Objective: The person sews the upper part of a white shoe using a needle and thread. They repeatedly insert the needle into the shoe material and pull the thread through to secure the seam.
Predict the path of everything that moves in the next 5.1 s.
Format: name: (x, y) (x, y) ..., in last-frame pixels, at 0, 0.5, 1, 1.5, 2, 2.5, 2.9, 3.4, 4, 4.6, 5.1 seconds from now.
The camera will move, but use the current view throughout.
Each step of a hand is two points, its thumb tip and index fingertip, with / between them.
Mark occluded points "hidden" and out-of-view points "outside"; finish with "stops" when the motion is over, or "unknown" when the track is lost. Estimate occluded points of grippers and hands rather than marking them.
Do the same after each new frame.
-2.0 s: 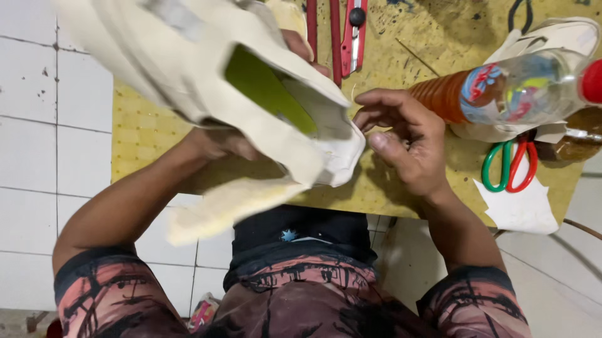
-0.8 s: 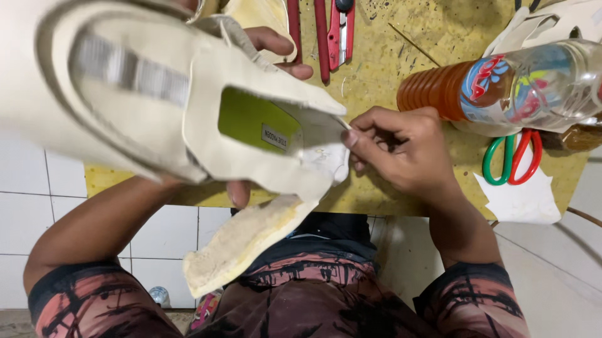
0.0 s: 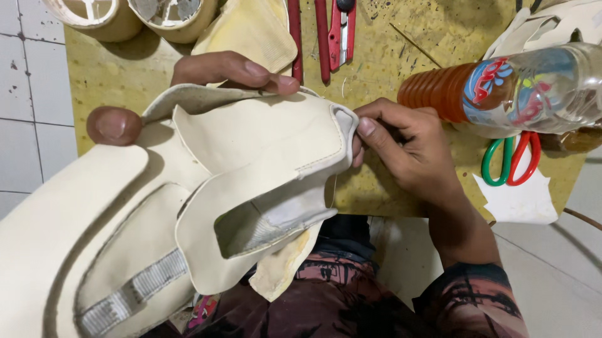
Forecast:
white sneaker with lime insole: (198, 207) (239, 82) (299, 106) (307, 107) (274, 90) (274, 83) (281, 87) (306, 113) (240, 167) (224, 183) (233, 163)
dark-handled sewing awl: (385, 163) (380, 175) (405, 173) (398, 175) (391, 178) (387, 175) (388, 178) (370, 182) (350, 186) hidden hidden
right hand: (358, 127)/(349, 143) (337, 179)/(331, 168) (378, 193)/(362, 172) (395, 173)/(368, 161) (361, 188)/(361, 136) (353, 187)/(362, 128) (352, 193)/(370, 133) (345, 236)/(385, 116) (326, 224)/(297, 123) (313, 211)/(284, 147) (384, 215)/(379, 186)

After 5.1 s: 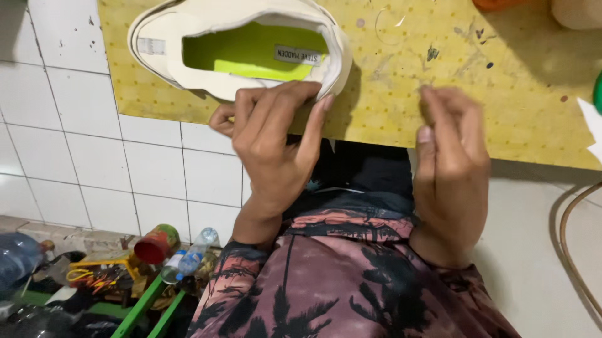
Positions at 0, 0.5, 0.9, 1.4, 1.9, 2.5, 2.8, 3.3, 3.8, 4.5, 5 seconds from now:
white sneaker with lime insole: (240, 52) (261, 46) (263, 46) (268, 43) (267, 47) (271, 45) (270, 46) (265, 60) (267, 68) (298, 73) (302, 68)
dark-handled sewing awl: hidden hidden hidden hidden hidden hidden (382, 136) (388, 132) (394, 128) (434, 110) (436, 108)
left hand: (328, 100)/(318, 93) (335, 102)/(330, 96) (333, 101)/(322, 95) (334, 94)/(330, 95) (335, 98)/(329, 100) (337, 95)/(333, 111) (339, 96)/(335, 112) (344, 102)/(345, 110) (353, 123)/(353, 118) (375, 97)/(377, 93) (395, 112)/(391, 75)
right hand: (432, 130)/(428, 92) (350, 130)/(353, 113) (351, 120)/(350, 105) (353, 119)/(351, 102) (352, 118)/(353, 102) (357, 117)/(357, 103) (359, 113)/(356, 103) (366, 101)/(344, 103) (361, 115)/(354, 110) (411, 102)/(413, 103) (414, 96)/(414, 102)

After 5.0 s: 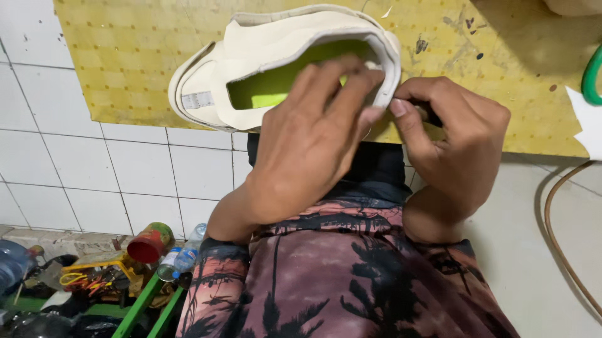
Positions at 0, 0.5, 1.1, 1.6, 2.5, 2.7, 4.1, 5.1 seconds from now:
white sneaker with lime insole: (285, 70) (291, 69) (290, 70) (289, 73) (302, 71) (305, 67) (347, 58) (332, 59)
dark-handled sewing awl: (423, 110) (425, 111) (425, 111) (429, 114) hidden hidden hidden (430, 134)
white sewing thread: hidden (361, 140) (352, 146) (382, 124) (419, 96) hidden (341, 116) hidden
left hand: (383, 116)/(378, 78) (364, 135)/(360, 139) (368, 158)/(371, 166) (355, 121)/(389, 94) (394, 121)/(379, 109) (395, 111)/(383, 103) (347, 111)/(344, 150) (391, 90)/(391, 96)
right hand: (401, 97)/(402, 104) (407, 95)/(401, 103) (406, 101)/(404, 102) (409, 101)/(404, 107) (446, 102)/(439, 101) (446, 129)/(430, 135) outside (399, 113)/(394, 111)

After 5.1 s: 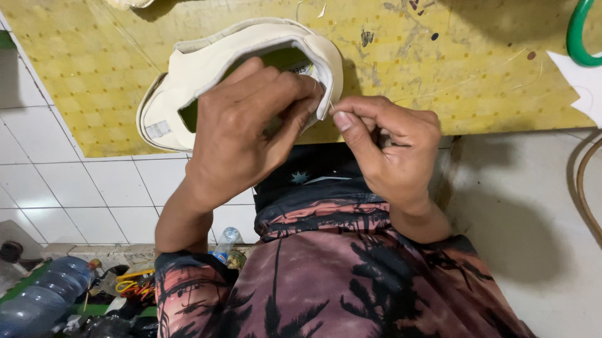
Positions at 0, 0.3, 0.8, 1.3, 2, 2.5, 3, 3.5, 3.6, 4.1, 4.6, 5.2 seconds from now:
white sneaker with lime insole: (243, 80) (240, 80) (236, 83) (241, 84) (238, 81) (238, 81) (239, 83) (236, 84) (234, 83) (227, 88) (227, 91) (221, 100)
dark-handled sewing awl: (374, 134) (375, 134) (397, 120) (384, 130) (365, 145) (366, 146) (369, 147) (371, 147) (371, 142) (366, 138) (360, 134) (379, 128)
left hand: (315, 99)/(313, 106) (317, 101)/(314, 105) (308, 115)/(298, 108) (334, 113)/(313, 111) (314, 106)/(307, 105) (312, 105)/(307, 107) (315, 105)/(311, 109) (313, 108)/(312, 113) (313, 107)/(311, 113) (313, 110)/(309, 120) (312, 116)/(309, 122) (289, 122)/(294, 116)
right hand: (339, 117)/(334, 115) (336, 114)/(333, 110) (359, 93)/(362, 81) (383, 126)/(370, 83) (334, 121)/(327, 102) (334, 121)/(325, 102) (339, 118)/(327, 101) (340, 115)/(326, 103) (337, 114)/(327, 102) (334, 103)/(311, 92) (326, 103)/(321, 97) (348, 116)/(353, 115)

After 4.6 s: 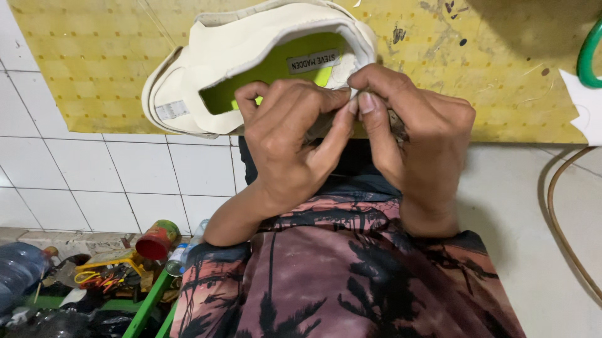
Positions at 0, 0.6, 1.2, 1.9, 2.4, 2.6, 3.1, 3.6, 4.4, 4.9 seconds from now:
white sneaker with lime insole: (261, 68) (258, 76) (254, 79) (267, 76) (272, 75) (277, 76) (278, 78) (277, 76) (279, 76) (287, 71)
dark-handled sewing awl: (395, 127) (412, 123) (418, 110) (420, 119) (414, 162) (424, 161) (449, 157) (427, 144) (447, 131) (437, 164)
white sewing thread: hidden hidden hidden hidden (424, 142) (412, 136) (381, 121) (345, 103) (358, 97) (337, 84)
left hand: (350, 103)/(345, 110) (328, 108)/(337, 101) (350, 132)/(343, 134) (342, 118)/(369, 104) (363, 106)/(365, 97) (347, 99)/(372, 79) (321, 108)/(345, 119) (350, 114)/(367, 87) (365, 110)/(368, 97) (348, 101)/(358, 92)
right hand: (365, 92)/(357, 85) (384, 107)/(383, 108) (394, 96)/(394, 102) (397, 100)/(393, 106) (436, 142)/(425, 146) (432, 135)/(420, 130) (380, 149)/(429, 95) (367, 109)/(397, 79) (417, 123)/(443, 70) (410, 134)/(403, 109)

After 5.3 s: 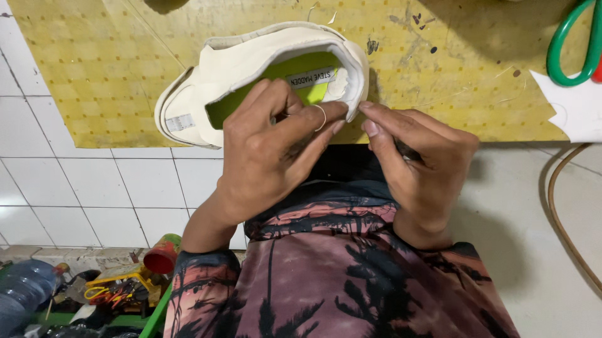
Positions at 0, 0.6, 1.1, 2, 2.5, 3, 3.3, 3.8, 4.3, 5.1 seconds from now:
white sneaker with lime insole: (262, 83) (259, 84) (253, 89) (252, 88) (241, 91) (247, 88) (244, 89) (247, 90) (247, 94) (253, 95)
dark-handled sewing awl: (406, 150) (404, 138) (394, 128) (399, 127) (391, 126) (394, 128) (399, 127) (392, 147) (421, 164) (422, 157)
white sewing thread: (322, 115) (327, 120) (327, 126) (327, 110) (328, 96) (330, 96) (344, 94) (372, 117) (372, 126) (348, 110)
left hand: (343, 125)/(341, 110) (344, 127)/(343, 113) (344, 129)/(334, 127) (331, 124)/(332, 114) (334, 119)/(331, 123) (331, 121)/(333, 106) (353, 134)/(338, 99) (350, 128)/(330, 119) (340, 119)/(331, 122) (356, 116)/(332, 129)
right hand: (375, 123)/(366, 110) (369, 120)/(366, 99) (363, 107)/(355, 107) (366, 109)/(366, 95) (372, 114)/(372, 119) (367, 113)/(369, 118) (378, 117)/(376, 125) (407, 134)/(404, 137) (392, 168)/(406, 124) (396, 118)/(427, 95)

